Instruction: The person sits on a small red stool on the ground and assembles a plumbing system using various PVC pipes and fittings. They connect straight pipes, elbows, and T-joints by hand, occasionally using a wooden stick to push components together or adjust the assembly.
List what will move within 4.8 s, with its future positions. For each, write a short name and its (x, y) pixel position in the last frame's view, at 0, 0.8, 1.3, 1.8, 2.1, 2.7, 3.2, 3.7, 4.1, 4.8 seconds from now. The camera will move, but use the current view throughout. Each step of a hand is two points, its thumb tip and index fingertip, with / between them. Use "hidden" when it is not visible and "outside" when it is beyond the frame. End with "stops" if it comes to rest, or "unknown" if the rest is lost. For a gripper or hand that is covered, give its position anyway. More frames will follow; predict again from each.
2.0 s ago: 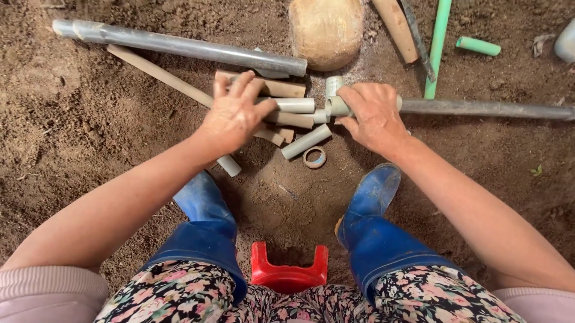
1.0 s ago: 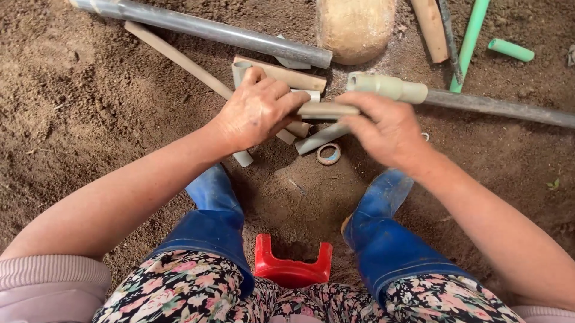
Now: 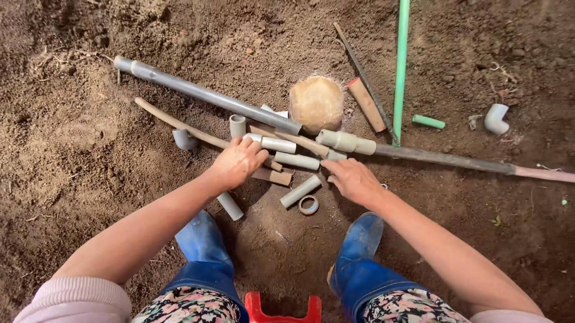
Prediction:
blue-gray PVC elbow fitting: (495, 119) (495, 119) (495, 119) (495, 119) (495, 119) (447, 134) (390, 151) (284, 216) stops
round wooden block: (316, 104) (316, 104) (316, 104) (316, 104) (316, 104) (316, 104) (316, 104) (316, 104) (303, 103) (303, 111)
left hand: (255, 158)/(257, 161) (197, 312)/(211, 259) outside (311, 288)/(319, 230) (274, 244)/(269, 190) (265, 217)/(254, 173) (295, 168)/(291, 131) (273, 161)/(269, 118) (273, 166)/(272, 119) (267, 159)/(264, 115)
right hand: (331, 178)/(323, 165) (546, 276)/(550, 237) outside (516, 176)/(519, 163) (496, 135)/(513, 119) (475, 134)/(472, 126) (379, 174)/(381, 151) (320, 174)/(324, 156) (302, 114)/(315, 85) (289, 96)/(310, 81)

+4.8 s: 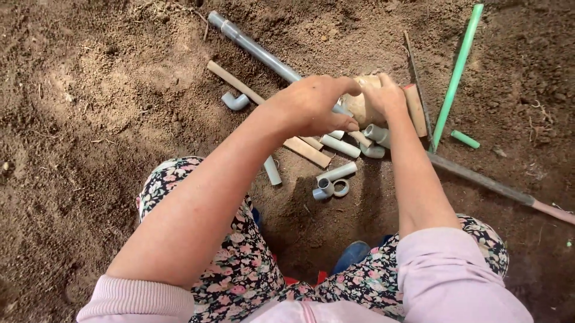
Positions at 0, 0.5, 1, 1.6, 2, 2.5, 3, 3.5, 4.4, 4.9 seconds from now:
short thin wooden stick: (358, 136) (358, 136) (358, 136) (358, 136) (358, 136) (358, 136) (358, 136) (343, 127) (402, 147) (347, 146)
gray PVC pipe with attached elbow: (334, 134) (334, 134) (334, 134) (334, 134) (310, 130) (400, 103) (363, 98) (348, 87) (358, 95) (360, 86)
long dark gray PVC pipe: (274, 64) (271, 58) (308, 107) (250, 100) stops
left hand: (356, 124)/(357, 89) (354, 114)/(355, 73) (355, 112)/(355, 75) (359, 120)/(360, 80) (359, 123)/(361, 84) (389, 91)/(365, 25) (371, 92)/(380, 63) (358, 72)/(366, 42) (373, 79)/(371, 67) (379, 69)/(378, 51)
right hand: (358, 84)/(376, 75) (324, 102)/(336, 96) (329, 131)/(337, 128) (331, 136)/(336, 121) (332, 153)/(329, 142) (400, 148)/(406, 136) (373, 153)/(380, 130) (356, 144)/(350, 133) (414, 172)/(408, 167) (351, 129)/(350, 125)

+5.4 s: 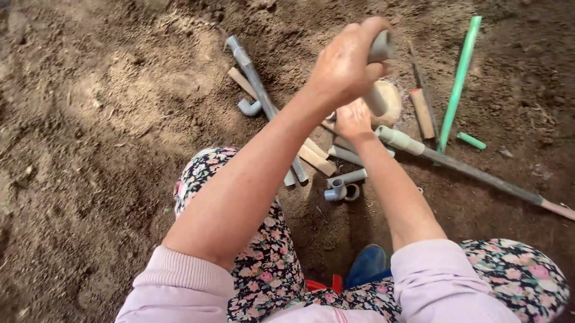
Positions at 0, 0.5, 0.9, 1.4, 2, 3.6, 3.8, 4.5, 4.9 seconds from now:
blue-gray PVC elbow fitting: (336, 190) (336, 190) (336, 190) (336, 190) (336, 190) (336, 190) (336, 190) (336, 190) (348, 183)
gray PVC pipe with attached elbow: (374, 79) (389, 86) (374, 85) (380, 87) (370, 86) (392, 71) (406, 77) (389, 66) (379, 60)
short straight gray PVC pipe: (345, 155) (345, 155) (339, 157) (439, 139) (455, 150) (441, 146) (438, 142) (366, 150) (342, 159)
left hand: (386, 66)/(387, 39) (400, 78)/(405, 45) (392, 66)/(385, 62) (404, 49)/(390, 32) (399, 26)/(376, 31) (437, 86)/(419, 80) (443, 87)/(423, 82) unknown
right hand: (342, 116)/(339, 111) (337, 122)/(336, 122) (354, 161)/(348, 161) (430, 155)/(432, 130) (447, 167)/(455, 139) (419, 157)/(436, 132) (415, 152)/(427, 125) (351, 175)/(359, 173) (352, 186)/(363, 187)

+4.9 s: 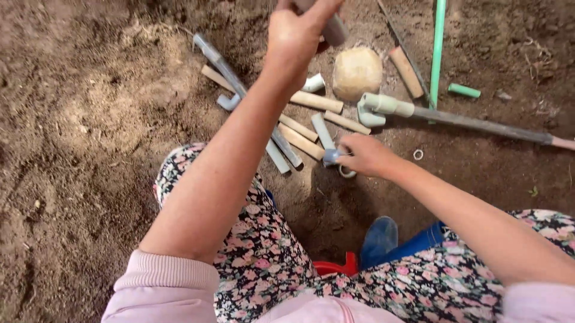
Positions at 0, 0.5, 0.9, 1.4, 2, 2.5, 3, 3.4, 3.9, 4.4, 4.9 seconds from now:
blue-gray PVC elbow fitting: (334, 157) (462, 118) (448, 137) (428, 103) (437, 87) (422, 93) (426, 90) (435, 80) (453, 72) (454, 75) (430, 72)
gray PVC pipe with attached elbow: (325, 20) (347, 16) (399, 74) (378, 48) (334, 23) (335, 22) (343, 29) (341, 33) (351, 41) (362, 49) (338, 43)
left hand: outside (384, 23)/(382, 25) (425, 120)/(423, 105) (408, 83)/(404, 69) (371, 26)/(362, 33) (366, 21)/(370, 15) (379, 33)/(381, 20) (382, 29)/(382, 25) outside/(333, 3) (369, 14)/(350, 12) (414, 64)/(392, 50)
right hand: (339, 160)/(349, 158) (444, 124)/(464, 54) (422, 151)/(456, 50) (415, 111)/(427, 59) (423, 109)/(441, 71) (408, 110)/(429, 74) (409, 106)/(433, 71) (417, 95)/(438, 60) (432, 71)/(452, 52) (438, 68)/(449, 62) (415, 68)/(426, 55)

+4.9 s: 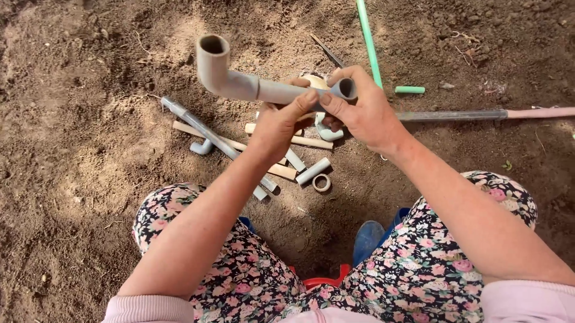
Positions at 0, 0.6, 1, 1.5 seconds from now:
blue-gray PVC elbow fitting: (337, 93) (286, 69) (272, 64) (254, 56)
left hand: (321, 90)/(311, 81) (268, 62)/(266, 62) (241, 66)/(239, 70) (235, 50)/(233, 56)
right hand: (317, 95)/(329, 81) (335, 136)/(343, 131) (261, 165)/(262, 160) (262, 178)/(270, 173)

